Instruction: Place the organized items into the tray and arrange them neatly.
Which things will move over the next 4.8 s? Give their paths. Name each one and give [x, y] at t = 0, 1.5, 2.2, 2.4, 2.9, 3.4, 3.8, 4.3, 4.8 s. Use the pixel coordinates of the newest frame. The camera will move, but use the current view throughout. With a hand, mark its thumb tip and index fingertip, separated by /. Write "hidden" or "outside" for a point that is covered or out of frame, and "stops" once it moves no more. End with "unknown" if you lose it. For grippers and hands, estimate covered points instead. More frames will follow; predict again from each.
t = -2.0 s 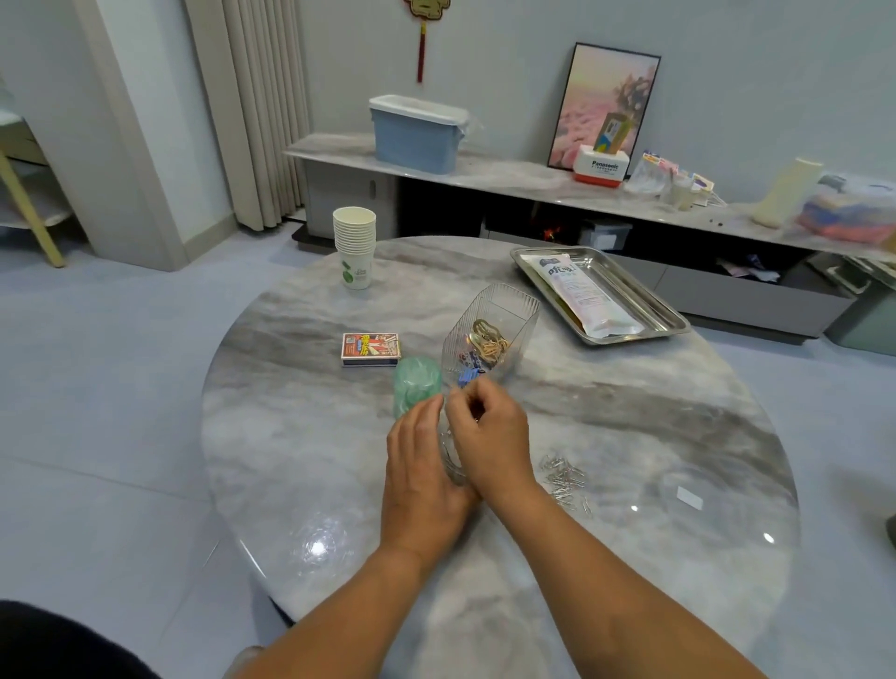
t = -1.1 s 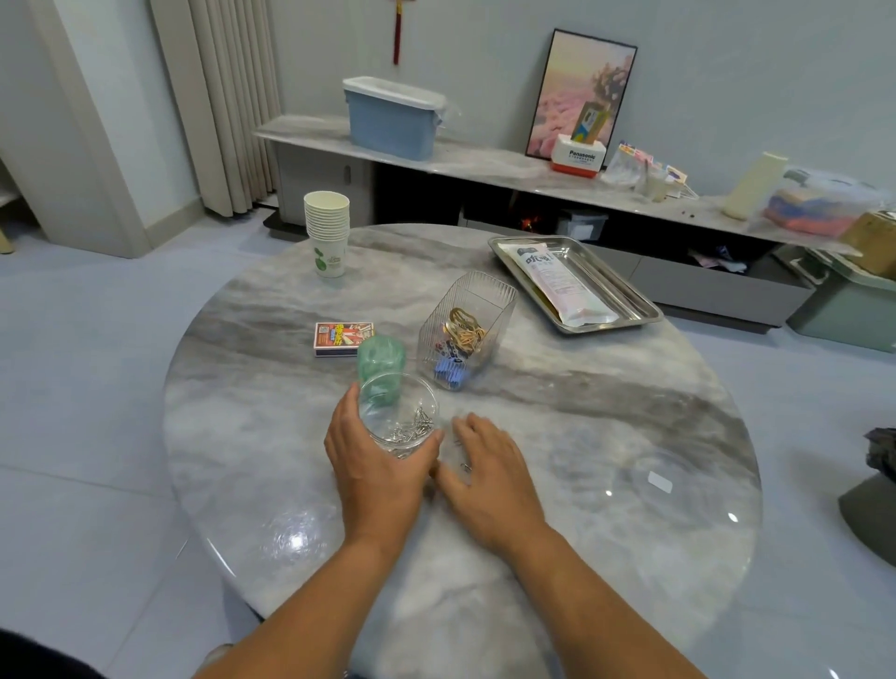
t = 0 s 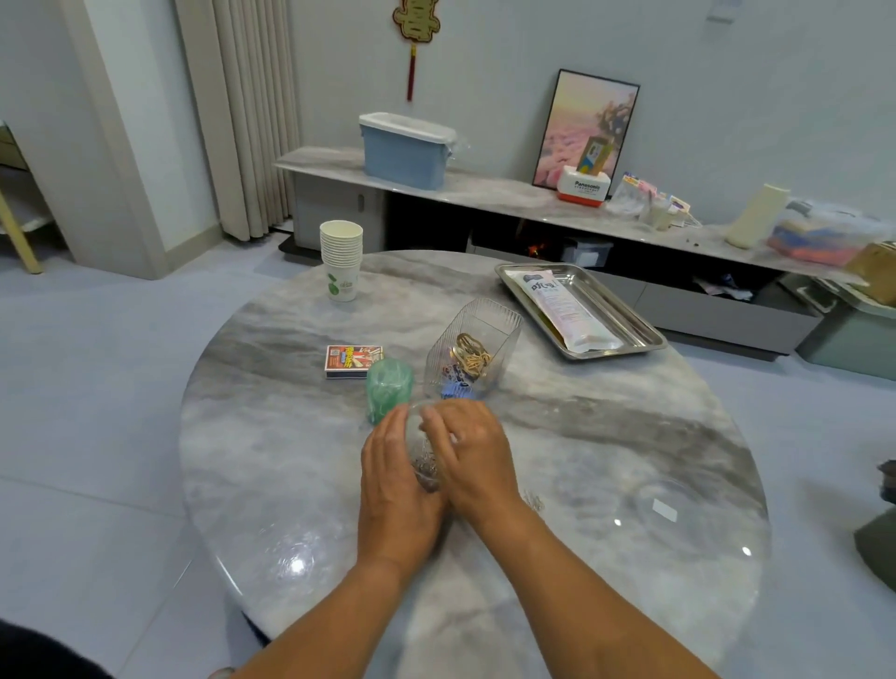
clear round plastic tub: [424, 451] [443, 462] [450, 452] [451, 451] [454, 452] [455, 452] stops
bunch of silver paper clips: [531, 500] [531, 500] [531, 500] [531, 500] [488, 524] [468, 451] hidden hidden hidden
left hand: [444, 476]/[397, 406] [473, 484]/[416, 410] [473, 483]/[411, 410] [474, 482]/[410, 410] [476, 485]/[412, 412] [476, 486]/[415, 410] [476, 487]/[414, 412] [479, 490]/[418, 411] [481, 502]/[437, 415]
right hand: [432, 407]/[425, 424] [433, 390]/[450, 428] [539, 523]/[525, 504] [539, 505]/[529, 506] [519, 504]/[517, 497] [507, 423]/[511, 420] [522, 482]/[526, 481] [532, 482]/[533, 483] [587, 468]/[598, 447]

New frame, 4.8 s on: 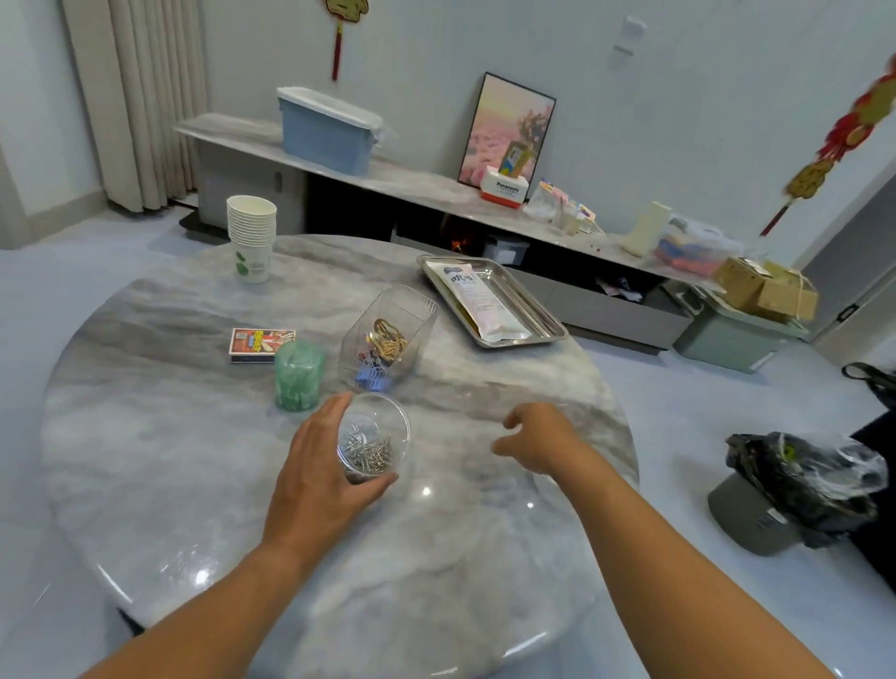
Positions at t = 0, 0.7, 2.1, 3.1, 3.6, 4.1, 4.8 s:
clear round plastic tub: [372, 440] [423, 471] [403, 467] [425, 466] stops
clear round lid with label: [546, 483] [502, 415] [409, 451] [427, 455] stops
clear ribbed box of clips: [388, 339] [388, 339] [388, 339] [404, 326] [396, 278] [384, 250] [404, 249]
stainless steel tray: [491, 301] [491, 301] [491, 301] [497, 295] [486, 323] [462, 342] [462, 342]
packet of colorful straws: [477, 301] [477, 301] [477, 301] [482, 296] [461, 322] [434, 340] [430, 341]
left hand: [392, 479]/[350, 396] [448, 514]/[404, 418] [431, 488]/[411, 432] [419, 342]/[386, 285] [412, 307]/[376, 252] [407, 280]/[360, 226] [431, 277]/[381, 228]
right hand: [493, 444]/[504, 426] [470, 434]/[496, 375] [390, 462]/[395, 416] [480, 358]/[479, 330] [430, 375]/[430, 373] [447, 359]/[460, 346] [427, 278]/[406, 287]

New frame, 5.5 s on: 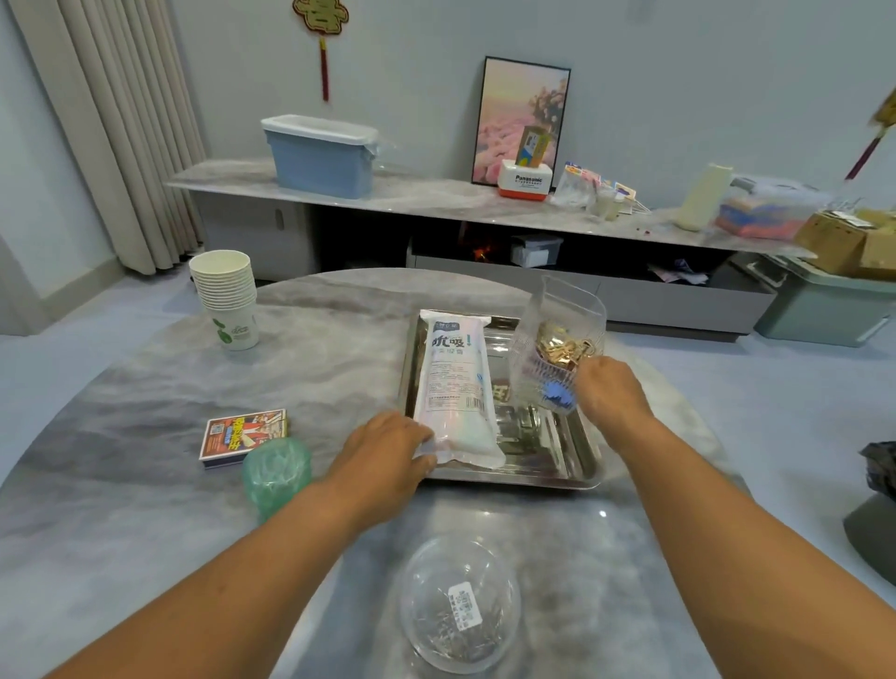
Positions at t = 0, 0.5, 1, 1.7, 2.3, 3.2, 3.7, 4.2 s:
clear round plastic tub: [461, 612] [461, 612] [461, 612] [461, 612] [456, 638] [525, 409] [521, 417] [521, 417]
clear round lid with label: [461, 601] [461, 601] [461, 601] [461, 601] [447, 609] [530, 394] stops
clear ribbed box of clips: [559, 346] [532, 356] [520, 338] [517, 330] stops
green plastic toothpick holder: [279, 477] [279, 477] [279, 477] [279, 477] [306, 499] [364, 472] stops
red and yellow matchbox: [244, 435] [244, 435] [244, 435] [244, 435] [244, 435] [244, 435] [262, 435] [397, 359]
left hand: [435, 451]/[431, 436] [432, 462]/[422, 467] [432, 475]/[418, 480] [409, 451]/[418, 412] [316, 528]/[332, 444] [277, 423]/[270, 361] [264, 474]/[245, 419] [393, 392]/[373, 322]
right hand: [602, 374]/[583, 391] [565, 372]/[551, 390] [501, 383]/[504, 387] [491, 385]/[491, 373] outside/[398, 540] [500, 429]/[543, 350] [498, 378]/[515, 366] [413, 355]/[421, 347]

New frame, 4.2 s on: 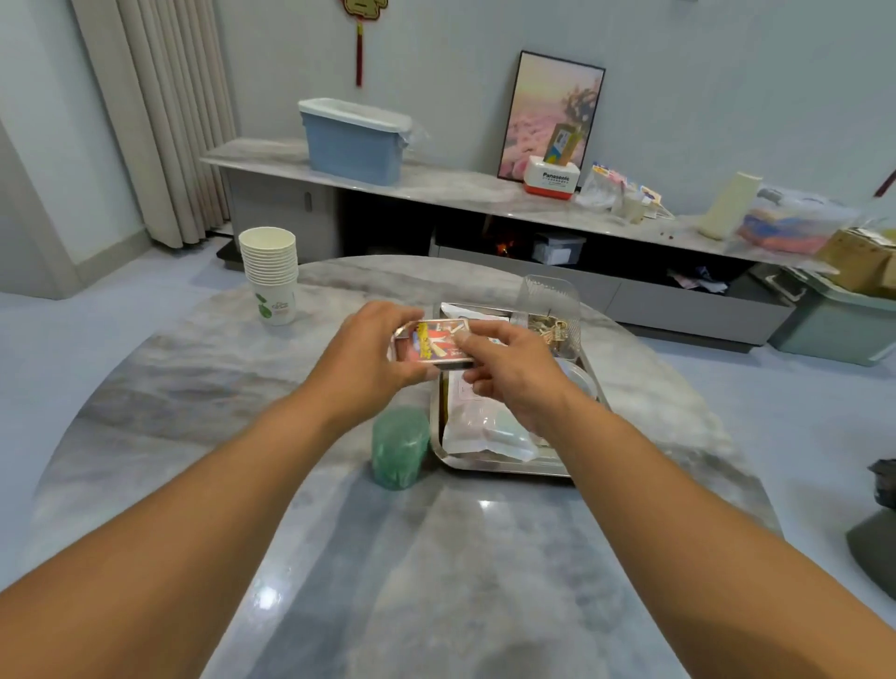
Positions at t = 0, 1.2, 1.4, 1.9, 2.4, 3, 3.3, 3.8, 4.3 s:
green plastic toothpick holder: [400, 448] [445, 381] [477, 388] [555, 403] [590, 434] [596, 443] stops
red and yellow matchbox: [442, 342] [559, 370] stops
stack of paper cups: [270, 274] [270, 274] [270, 274] [270, 274] [270, 274] [270, 274] [270, 274] [269, 265] [433, 277]
left hand: [439, 372]/[422, 304] [469, 416]/[448, 354] [502, 424]/[480, 358] [512, 437]/[489, 356] [485, 445]/[459, 402] [371, 377]/[339, 345] [324, 357]/[266, 320] [312, 291]/[242, 262] [463, 317]/[425, 273]
right hand: [457, 339]/[463, 332] [549, 403]/[574, 358] [569, 356]/[573, 360] [549, 407]/[553, 362] [585, 454]/[596, 396] [554, 411]/[598, 366] [461, 364]/[479, 334] [419, 358]/[432, 343] [459, 315]/[469, 273]

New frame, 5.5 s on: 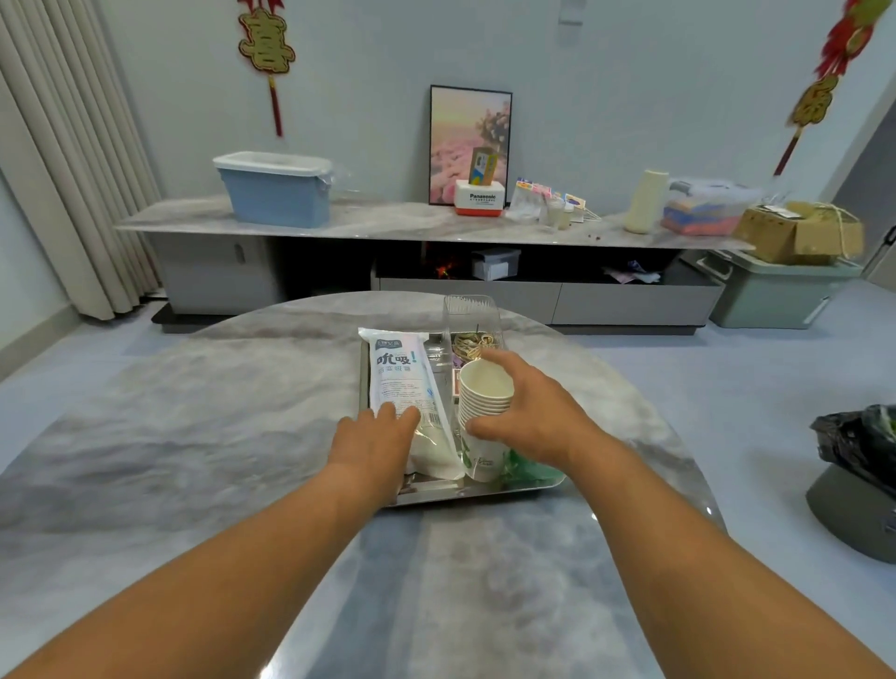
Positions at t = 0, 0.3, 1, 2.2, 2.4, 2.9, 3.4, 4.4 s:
clear ribbed box of clips: [473, 336] [473, 336] [473, 336] [473, 336] [473, 336] [473, 336] [472, 336] [442, 318]
stainless steel tray: [452, 417] [452, 417] [452, 417] [452, 417] [452, 417] [452, 417] [441, 411] [412, 392]
packet of colorful straws: [409, 400] [410, 393] [421, 362] [404, 409] [409, 412] [410, 408] [396, 406] [362, 385]
green plastic toothpick holder: [529, 468] [529, 468] [529, 468] [532, 444] [525, 445] [525, 444] [498, 444] [471, 417]
red and yellow matchbox: [456, 382] [456, 382] [456, 382] [456, 382] [456, 382] [456, 382] [491, 386] [461, 364]
stack of paper cups: [486, 417] [489, 415] [496, 406] [484, 423] [484, 423] [484, 423] [452, 419] [425, 395]
left hand: [390, 462]/[408, 416] [395, 449]/[407, 437] [444, 414]/[440, 420] [393, 428]/[370, 410] [417, 441]/[401, 409] [472, 496]/[433, 405] [401, 491]/[367, 426] [325, 448]/[321, 434]
right hand: [465, 429]/[479, 346] [466, 415]/[491, 344] [475, 399]/[502, 335] [521, 452]/[530, 408] [510, 452]/[526, 403] [551, 455]/[545, 415] [533, 479]/[531, 412] [475, 460]/[481, 434]

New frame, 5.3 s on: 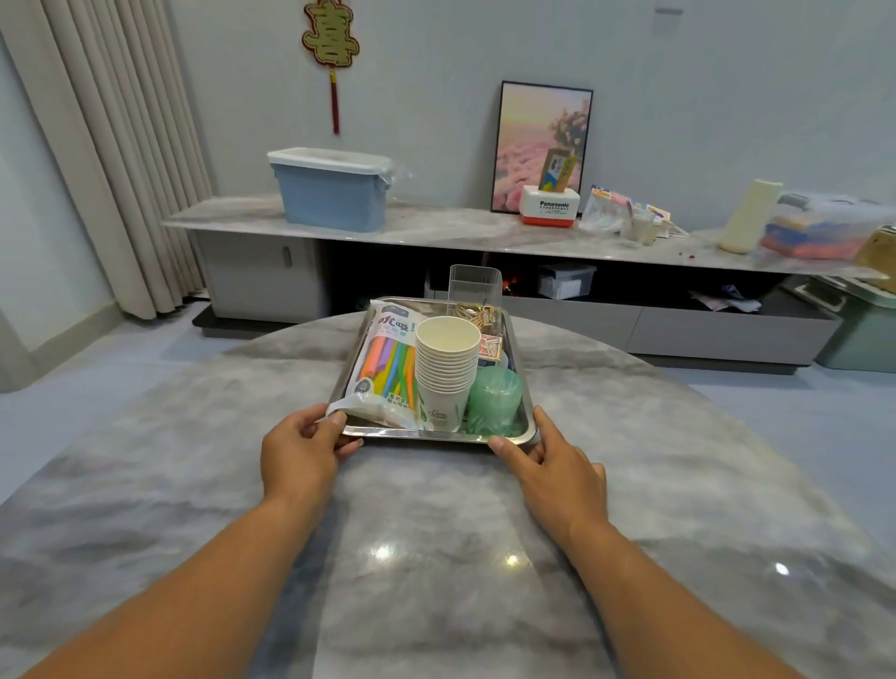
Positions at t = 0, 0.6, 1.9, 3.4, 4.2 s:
green plastic toothpick holder: [493, 400] [492, 385] stops
stack of paper cups: [445, 371] [447, 357] stops
left hand: [338, 414]/[334, 405] [342, 394]/[331, 401] [368, 395]/[352, 386] [356, 390]/[331, 369] [350, 330]/[305, 276]
right hand: [500, 429]/[536, 401] [499, 412]/[534, 389] [503, 414]/[524, 390] [495, 413]/[536, 387] [572, 444]/[573, 415]

